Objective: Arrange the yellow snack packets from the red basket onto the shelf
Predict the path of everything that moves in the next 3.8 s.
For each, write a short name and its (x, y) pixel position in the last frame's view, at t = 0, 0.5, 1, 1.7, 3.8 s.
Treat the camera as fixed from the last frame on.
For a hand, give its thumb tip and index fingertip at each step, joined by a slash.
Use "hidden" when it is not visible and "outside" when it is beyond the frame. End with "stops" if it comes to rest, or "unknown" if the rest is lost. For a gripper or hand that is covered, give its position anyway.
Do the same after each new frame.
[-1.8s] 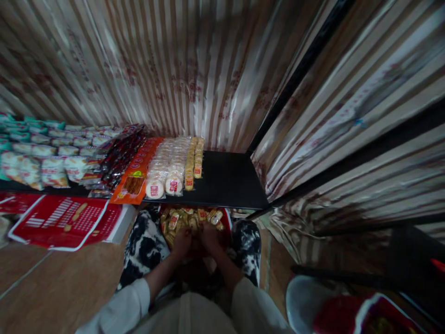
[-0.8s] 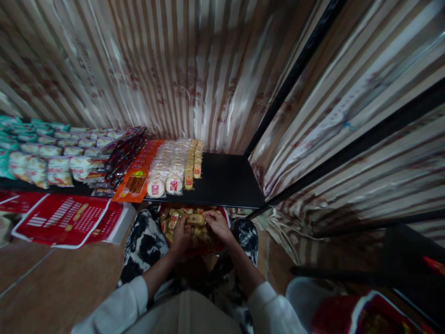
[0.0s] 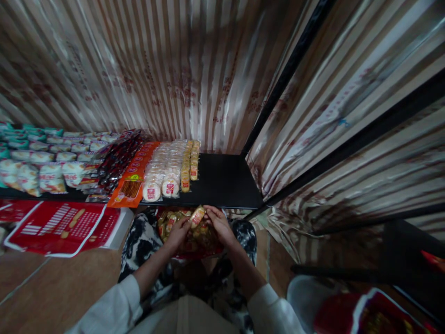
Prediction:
yellow snack packet: (197, 216) (201, 199) (196, 177) stops
left hand: (193, 221)/(194, 220) (198, 204)/(199, 203) (200, 195)/(198, 188) (199, 190)/(195, 183) (197, 215)/(200, 211)
right hand: (206, 209)/(204, 207) (203, 201)/(202, 198) (199, 180)/(198, 175) (197, 181)/(197, 174) (204, 216)/(204, 204)

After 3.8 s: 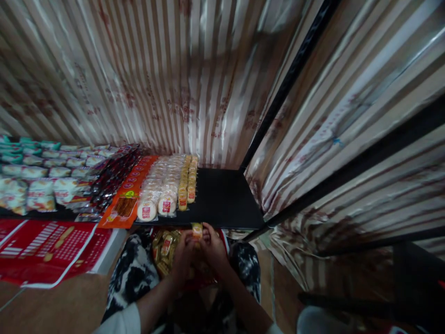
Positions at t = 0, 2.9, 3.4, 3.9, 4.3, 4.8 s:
yellow snack packet: (197, 232) (201, 163) stops
yellow snack packet: hidden hidden hidden hidden (204, 247) (205, 237)
left hand: (193, 237)/(197, 233) (203, 241)/(207, 238) (203, 239)/(205, 236) (199, 253)/(200, 250) (198, 255)/(200, 248) (201, 245)/(201, 239)
right hand: (201, 238)/(201, 224) (207, 238)/(205, 231) (208, 241)/(204, 234) unknown

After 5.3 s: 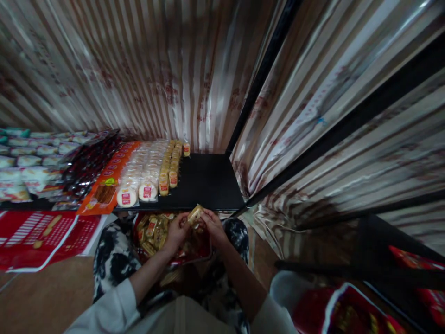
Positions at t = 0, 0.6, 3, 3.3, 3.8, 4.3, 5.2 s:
yellow snack packet: (195, 215) (188, 206) (187, 153) stops
left hand: (190, 223)/(192, 216) (178, 210)/(184, 206) (191, 162)/(192, 161) (191, 185)/(195, 180) (185, 227)/(190, 222) (195, 225)/(200, 220) (181, 231)/(183, 224)
right hand: (202, 211)/(200, 211) (192, 206)/(190, 201) (191, 158)/(194, 155) (195, 177)/(192, 174) (193, 223)/(191, 215) (197, 223)/(196, 214) (191, 225)/(190, 224)

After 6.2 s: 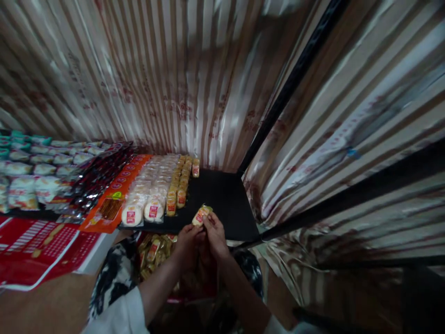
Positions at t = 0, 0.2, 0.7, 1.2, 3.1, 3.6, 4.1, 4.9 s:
yellow snack packet: (202, 215) (204, 201) (198, 175) (198, 174) stops
left hand: (201, 226)/(198, 227) (200, 215)/(200, 215) (200, 182)/(201, 178) (198, 179)/(201, 176) (185, 246)/(191, 241) (186, 245)/(192, 242) (183, 260)/(190, 249) (191, 227)/(194, 217)
right hand: (203, 215)/(204, 212) (206, 199)/(208, 193) (199, 174)/(200, 169) (198, 173)/(200, 168) (190, 243)/(184, 241) unknown

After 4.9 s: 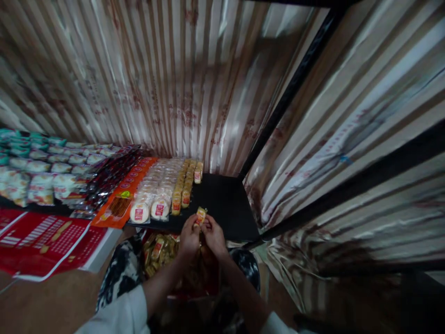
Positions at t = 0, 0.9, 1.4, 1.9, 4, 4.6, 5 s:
yellow snack packet: (200, 217) (197, 180) stops
left hand: (196, 226)/(198, 217) (202, 188)/(200, 184) (200, 190)/(199, 185) (204, 191)/(201, 184) (177, 234)/(179, 228) (183, 245)/(183, 245) (190, 244)/(186, 239)
right hand: (202, 224)/(201, 216) (201, 185)/(199, 177) (200, 185)/(200, 178) (201, 186)/(199, 180) (202, 248)/(201, 243) (186, 256)/(184, 250) (190, 247)/(188, 244)

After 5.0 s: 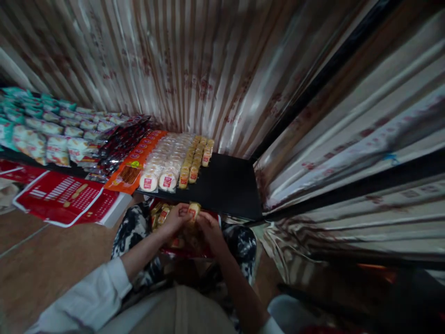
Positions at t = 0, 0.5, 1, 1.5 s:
yellow snack packet: (193, 211) (198, 203) (209, 192) (211, 169)
left hand: (196, 214)/(192, 210) (194, 203)/(191, 200) (210, 198)/(205, 196) (211, 182)/(211, 179)
right hand: (196, 216)/(194, 214) (210, 210)/(204, 204) (212, 195)/(217, 189) (212, 170)/(214, 166)

